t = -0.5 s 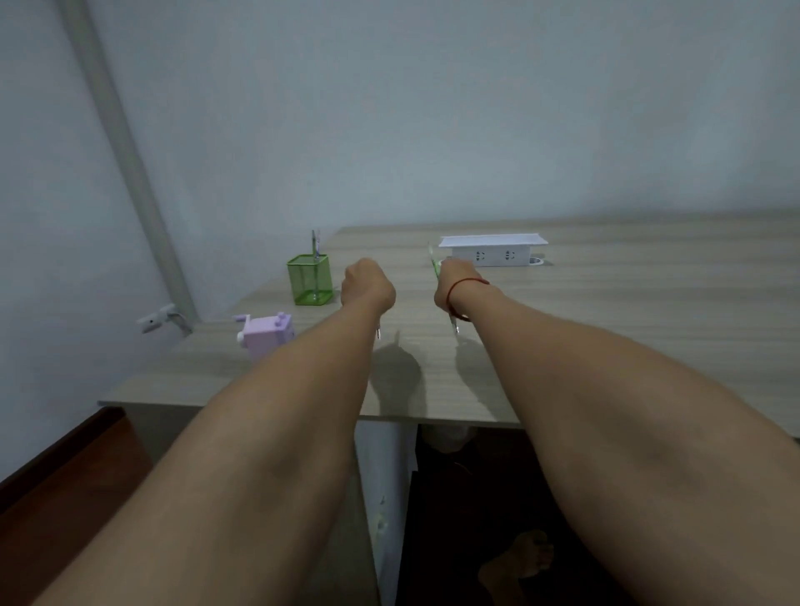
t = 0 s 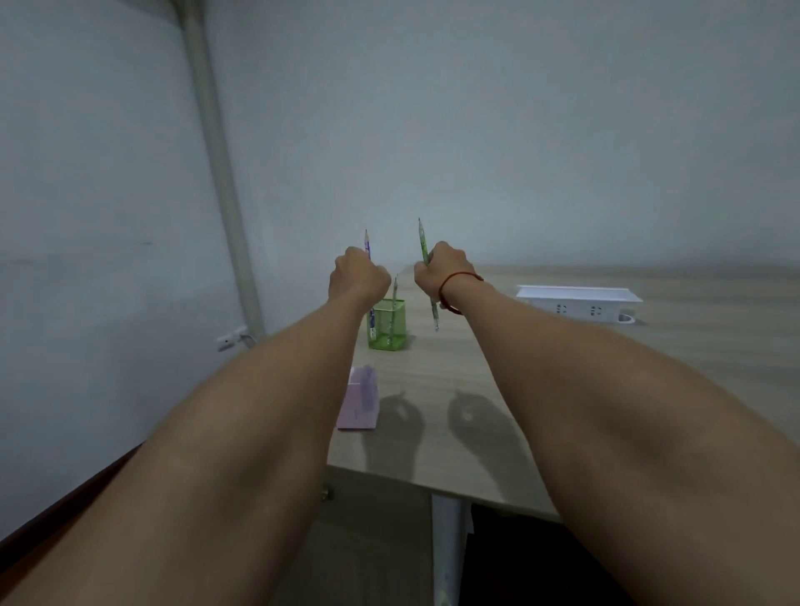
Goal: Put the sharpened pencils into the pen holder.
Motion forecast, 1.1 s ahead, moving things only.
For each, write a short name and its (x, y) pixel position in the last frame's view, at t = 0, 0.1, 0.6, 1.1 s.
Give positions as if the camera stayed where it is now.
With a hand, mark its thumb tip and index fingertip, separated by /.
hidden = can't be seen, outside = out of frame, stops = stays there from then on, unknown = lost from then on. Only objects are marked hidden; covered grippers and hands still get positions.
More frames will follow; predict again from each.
purple patterned pencil: (370, 282) (364, 277) (369, 274) (374, 310)
green pencil: (428, 272) (416, 268) (409, 269) (396, 306)
left hand: (373, 270)/(363, 271) (363, 260)/(356, 263) (366, 267)/(361, 261) (369, 295)/(365, 298)
right hand: (420, 262)/(429, 263) (410, 257)/(417, 260) (412, 264)/(415, 258) (399, 293)/(394, 291)

